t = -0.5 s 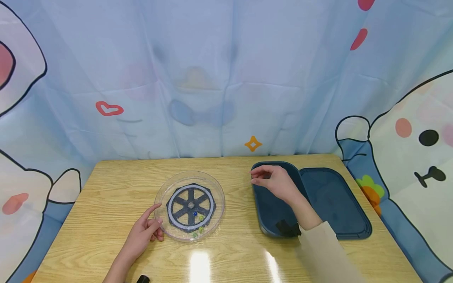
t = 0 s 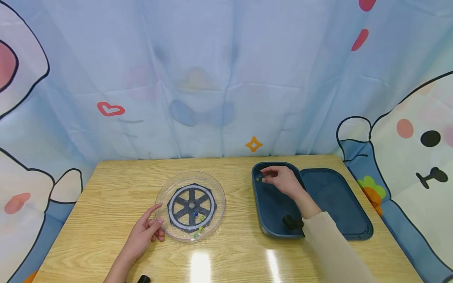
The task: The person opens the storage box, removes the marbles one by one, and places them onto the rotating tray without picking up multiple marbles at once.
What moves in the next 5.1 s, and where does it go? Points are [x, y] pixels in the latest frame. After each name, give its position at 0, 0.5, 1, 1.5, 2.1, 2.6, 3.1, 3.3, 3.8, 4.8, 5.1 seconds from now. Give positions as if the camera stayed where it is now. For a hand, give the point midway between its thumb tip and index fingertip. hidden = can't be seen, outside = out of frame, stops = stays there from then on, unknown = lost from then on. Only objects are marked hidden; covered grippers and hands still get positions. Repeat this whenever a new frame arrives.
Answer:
clear whitish glass marble: [263, 179] [263, 180] [261, 182] [261, 182] [261, 180] [263, 174] [254, 172] [242, 178] [212, 197] [203, 206] hidden
right hand: [274, 174] [273, 175] [272, 178] [272, 178] [272, 177] [273, 173] [264, 172] [253, 177] [224, 197] [218, 205] [230, 192]

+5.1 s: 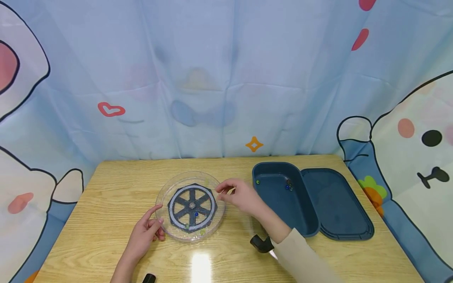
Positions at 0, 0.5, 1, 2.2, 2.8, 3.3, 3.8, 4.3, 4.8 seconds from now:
green glass marble: [258, 182] [258, 182] [258, 182] [258, 183] [261, 172] [249, 173] [222, 190] [204, 209] [202, 211]
right hand: [230, 192] [257, 173] [268, 174] [270, 180] [271, 170] [260, 172] [234, 190] [216, 207] [216, 208]

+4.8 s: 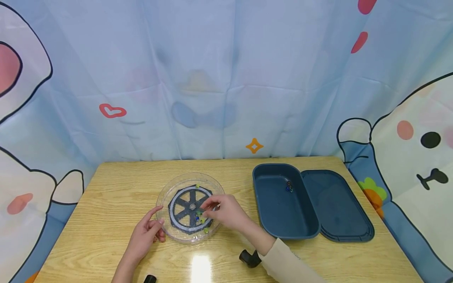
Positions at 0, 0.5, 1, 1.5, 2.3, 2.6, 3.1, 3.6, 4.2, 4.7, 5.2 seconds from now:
dark clear glass marble: hidden hidden hidden hidden [274, 190] [267, 192] [260, 192] [260, 191] [262, 180] [254, 179] [230, 193]
right hand: [216, 209] [244, 185] [282, 174] [293, 177] [286, 183] [279, 187] [270, 189] [271, 189] [273, 179] [264, 179] [242, 193]

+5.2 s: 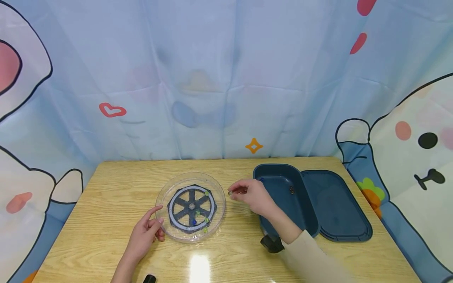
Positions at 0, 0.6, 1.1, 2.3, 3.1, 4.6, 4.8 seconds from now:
dark clear glass marble: [230, 193] [213, 209] hidden hidden hidden hidden hidden
blue glass marble: [269, 178] [269, 178] [269, 178] [269, 178] [268, 187] [261, 184] [263, 180]
right hand: [242, 192] [226, 207] [241, 194] [290, 174] [279, 181] [272, 182] [273, 178]

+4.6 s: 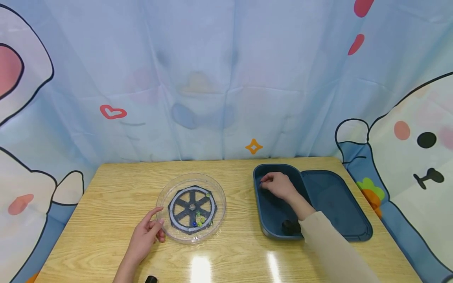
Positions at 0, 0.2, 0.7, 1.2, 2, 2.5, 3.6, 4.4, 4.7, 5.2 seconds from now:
blue glass marble: [261, 184] [263, 181] [255, 178] [233, 188] [212, 209] [181, 221] stops
right hand: [272, 182] [273, 178] [266, 178] [244, 188] [224, 209] [230, 202] [287, 179] [286, 184] [284, 183] [276, 200]

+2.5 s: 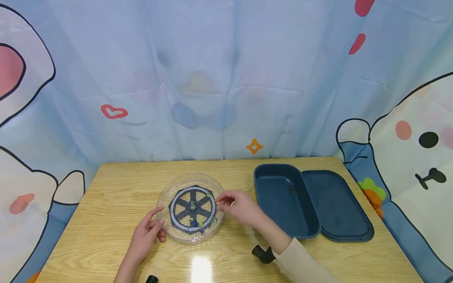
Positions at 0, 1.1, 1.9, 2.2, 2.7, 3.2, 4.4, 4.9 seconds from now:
amber glass marble: [292, 193] [292, 193] [292, 193] [292, 193] [292, 193] [266, 205] [254, 179] [228, 193]
right hand: [230, 202] [288, 179] [287, 184] [285, 183] [277, 200] [275, 203] [264, 180] [240, 192]

